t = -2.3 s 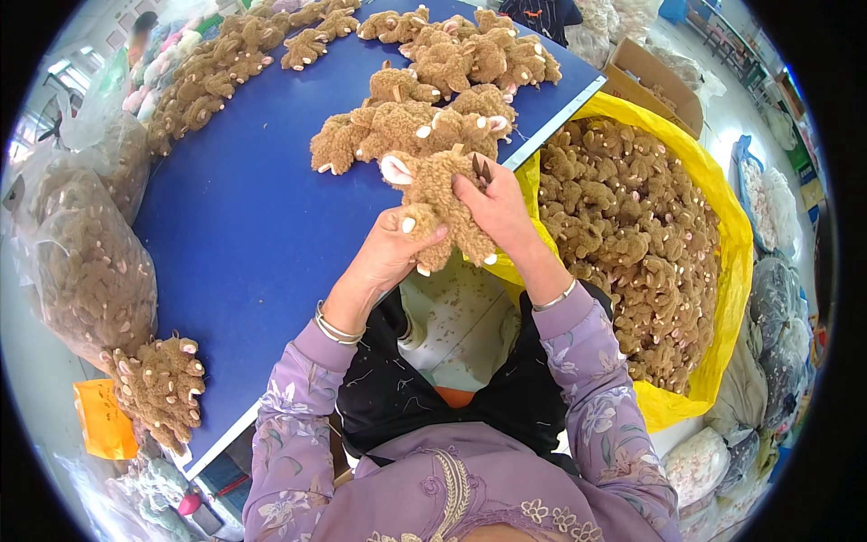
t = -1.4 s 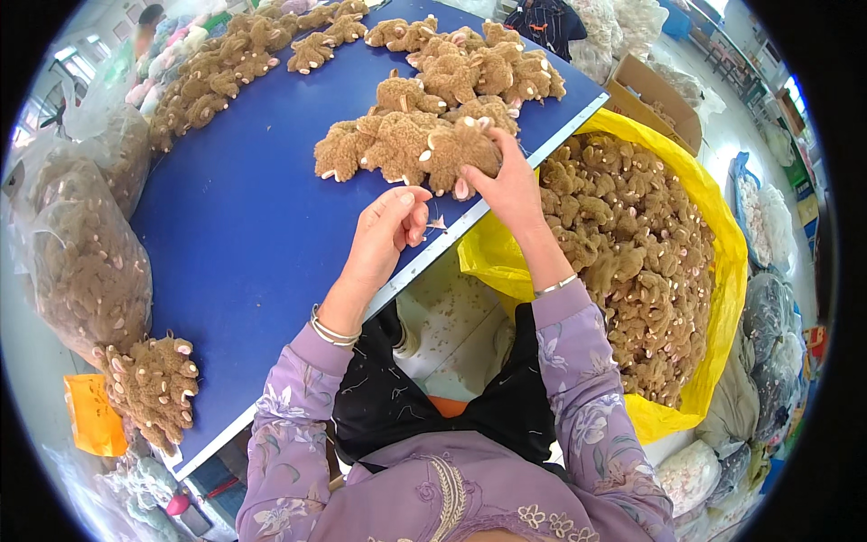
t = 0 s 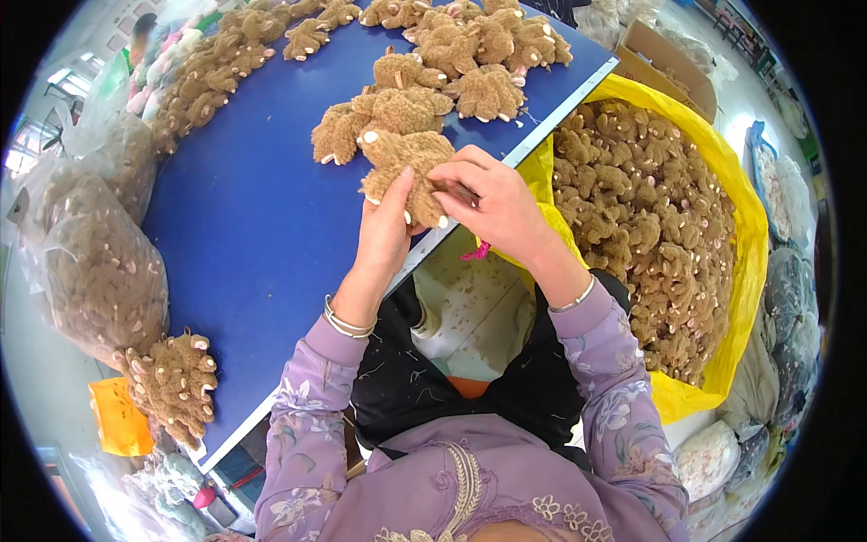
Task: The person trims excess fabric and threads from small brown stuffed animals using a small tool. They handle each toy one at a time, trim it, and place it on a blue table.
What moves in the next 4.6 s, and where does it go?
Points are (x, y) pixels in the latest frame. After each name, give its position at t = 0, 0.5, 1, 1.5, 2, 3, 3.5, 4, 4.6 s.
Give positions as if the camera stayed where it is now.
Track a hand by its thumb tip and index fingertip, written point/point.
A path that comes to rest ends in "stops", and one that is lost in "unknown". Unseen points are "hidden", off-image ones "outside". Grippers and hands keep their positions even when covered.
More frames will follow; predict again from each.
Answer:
brown plush toy: (405, 169) (392, 154) (408, 159) (393, 155) (404, 157) (392, 153) (448, 171) (476, 180) (428, 179)
thread snips with pink cord: (461, 192) (533, 156) (470, 196) (508, 157) (460, 194) (489, 213) (502, 154) (510, 130) (499, 190)
left hand: (404, 167)/(417, 160) (390, 162)/(398, 157) (408, 164)/(412, 158) (400, 163)/(403, 163) (413, 172)/(415, 169) (402, 165)/(404, 164) (445, 192)/(452, 189) (474, 239)/(475, 265) (414, 180)/(421, 163)
right hand: (441, 197)/(441, 181) (486, 173)/(485, 177) (441, 209)/(449, 212) (497, 148)/(487, 180) (452, 207)/(459, 195) (469, 244)/(473, 243) (473, 155)/(467, 151) (477, 138)/(475, 140) (489, 131)/(487, 144)

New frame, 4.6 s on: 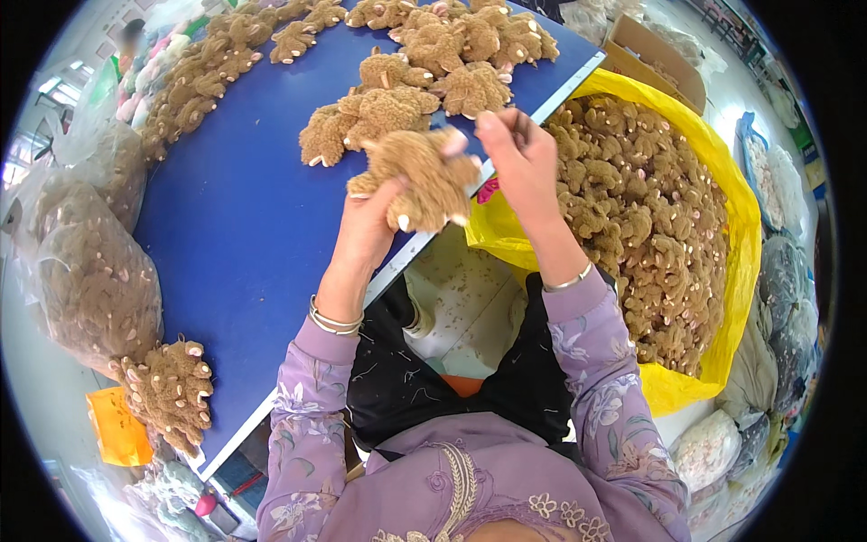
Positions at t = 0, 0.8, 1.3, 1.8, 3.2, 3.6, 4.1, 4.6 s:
brown plush toy: (419, 178) (388, 154) (387, 159) (374, 155) (406, 166) (404, 173) (426, 186) (408, 181)
thread snips with pink cord: (489, 187) (467, 170) (470, 176) (454, 224) (482, 183) (498, 224) (509, 140) (497, 136)
left hand: (405, 179)/(411, 162) (380, 163)/(379, 142) (384, 165)/(393, 163) (364, 161)/(364, 141) (398, 167)/(396, 147) (389, 166)/(393, 148) (369, 154)/(404, 151) (357, 156)/(395, 143)
right hand: (478, 128)/(477, 142) (430, 188)/(436, 178) (441, 188)/(459, 180) (417, 225)/(430, 214) (458, 191)/(465, 181) (463, 195)/(473, 191) (479, 144)/(475, 143) (473, 135)/(464, 141)

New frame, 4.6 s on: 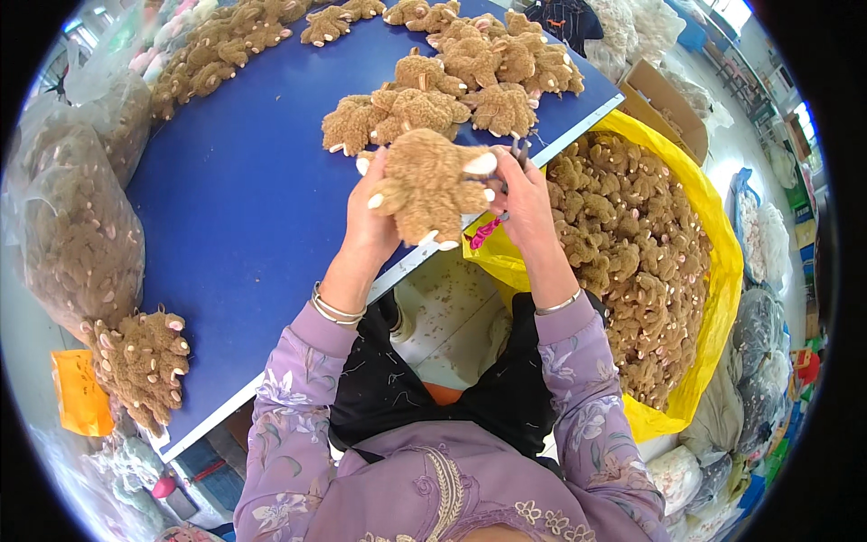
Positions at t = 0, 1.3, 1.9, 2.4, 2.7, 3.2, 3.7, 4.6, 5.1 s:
brown plush toy: (427, 184) (455, 173) (734, 248) hidden hidden hidden hidden hidden hidden
brown plush toy: (501, 108) (501, 108) (501, 108) (487, 132) (472, 154) (458, 179) (443, 162) (441, 169) (475, 180)
thread snips with pink cord: (519, 156) (515, 168) (543, 186) (533, 147) (529, 161) (500, 164) (477, 180) (471, 190) (512, 156)
left hand: (380, 151)/(418, 146) (410, 164)/(419, 175) (411, 144)/(426, 159) (440, 162)/(433, 142) (438, 156)/(427, 131) (458, 181)/(449, 157) (433, 159)/(428, 172) (418, 143)/(430, 161) (472, 196)/(468, 152)
right hand: (498, 152)/(487, 155) (489, 184)/(491, 178) (513, 117)/(534, 98) (508, 155)/(517, 122) (511, 177)/(504, 136) (485, 178)/(477, 155) (458, 183)/(466, 174) (461, 193)/(463, 155) (500, 158)/(487, 165)

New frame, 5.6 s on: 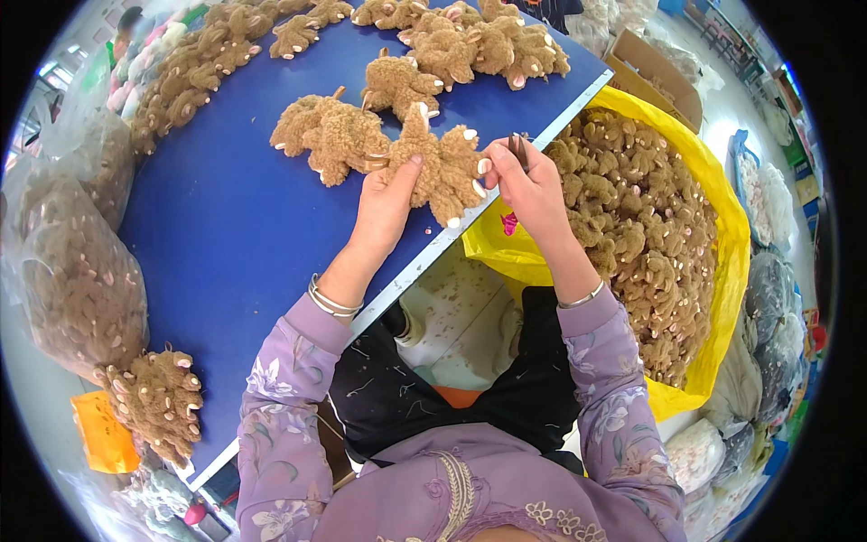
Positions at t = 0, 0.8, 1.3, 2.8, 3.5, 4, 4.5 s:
brown plush toy: (436, 165) (434, 159) (423, 159) (439, 177) (444, 187) (442, 193) (484, 139)
thread snips with pink cord: (518, 154) (522, 151) (492, 172) (518, 162) (514, 160) (481, 182) (529, 147)
left hand: (414, 160)/(425, 156) (402, 152)/(418, 148) (398, 151)/(415, 151) (413, 158)/(426, 161) (430, 172)/(438, 171) (427, 164)/(429, 158) (447, 184)/(441, 179)
right hand: (490, 154)/(488, 161) (492, 155)/(505, 160) (466, 186)/(473, 184) (483, 171)/(490, 152) (482, 163)/(501, 178) (460, 205)/(459, 193) (493, 156)/(488, 145)

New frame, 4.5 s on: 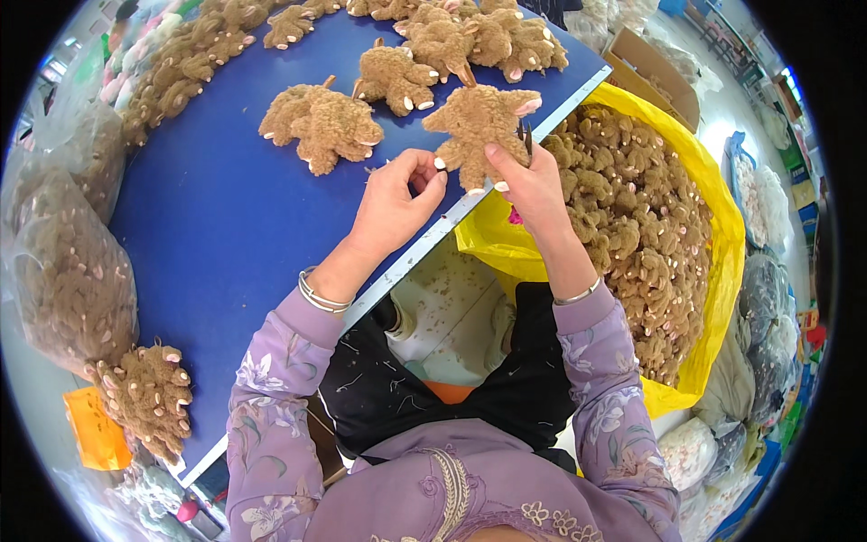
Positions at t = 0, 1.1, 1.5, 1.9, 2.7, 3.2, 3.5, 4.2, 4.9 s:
brown plush toy: (480, 130) (438, 145) (447, 151) (463, 182) (470, 172) (431, 140) (429, 140) (436, 146) (705, 186)
thread snips with pink cord: (526, 140) (493, 170) (548, 139) (500, 146) (522, 138) (501, 153) (489, 157) (489, 160) (540, 158)
left hand: (441, 175)/(434, 170) (442, 168)/(440, 154) (455, 180)/(455, 163) (472, 210)/(475, 206) (475, 204)/(478, 192) (432, 159)/(438, 153) (423, 154)/(434, 144) (422, 161)/(434, 151) (349, 130)/(335, 111)
right hand: (489, 148)/(483, 137) (452, 178)/(449, 164) (515, 140)/(509, 141) (473, 139)/(471, 148) (494, 128)/(484, 155) (476, 146)/(469, 144) (458, 165)/(453, 162) (457, 167)/(451, 164) (530, 133)/(508, 133)

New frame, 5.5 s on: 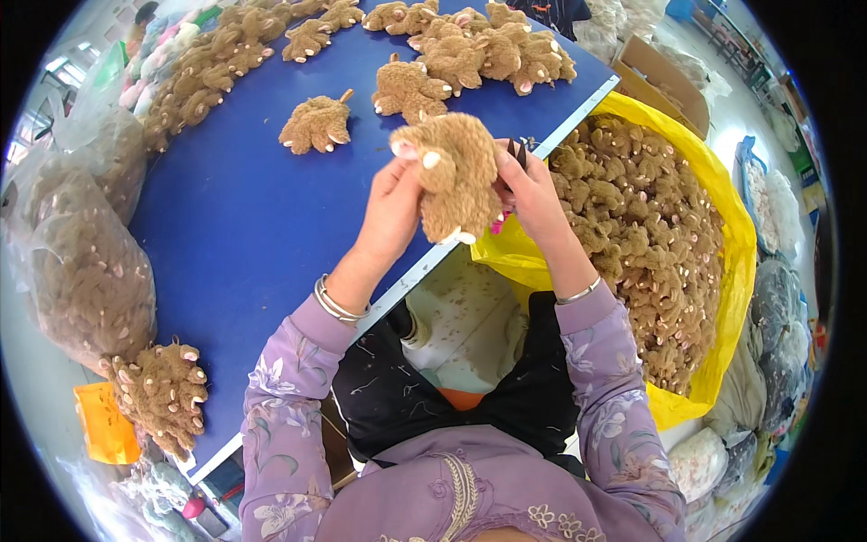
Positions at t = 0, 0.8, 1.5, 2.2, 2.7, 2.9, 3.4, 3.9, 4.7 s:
brown plush toy: (451, 173) (463, 174) (463, 175) (418, 157) (422, 156) (426, 155) (420, 157) (428, 169) (438, 161)
thread snips with pink cord: (518, 156) (532, 160) (545, 150) (477, 214) (521, 172) (527, 163) (496, 185) (458, 244) (516, 175)
left hand: (419, 156)/(440, 154) (470, 187)/(464, 165) (425, 160)/(451, 155) (418, 155)/(420, 139) (429, 165)/(430, 154) (434, 165)/(431, 155) (439, 169)/(431, 163) (426, 165)/(422, 148) (447, 173)/(447, 148)
right hand: (494, 154)/(480, 158) (498, 156)/(505, 173) (517, 142)/(517, 165) (456, 212)/(461, 193) (487, 180)/(494, 178) (491, 168)/(496, 172) (462, 191)/(472, 192) (444, 247)/(459, 230) (480, 176)/(486, 173)

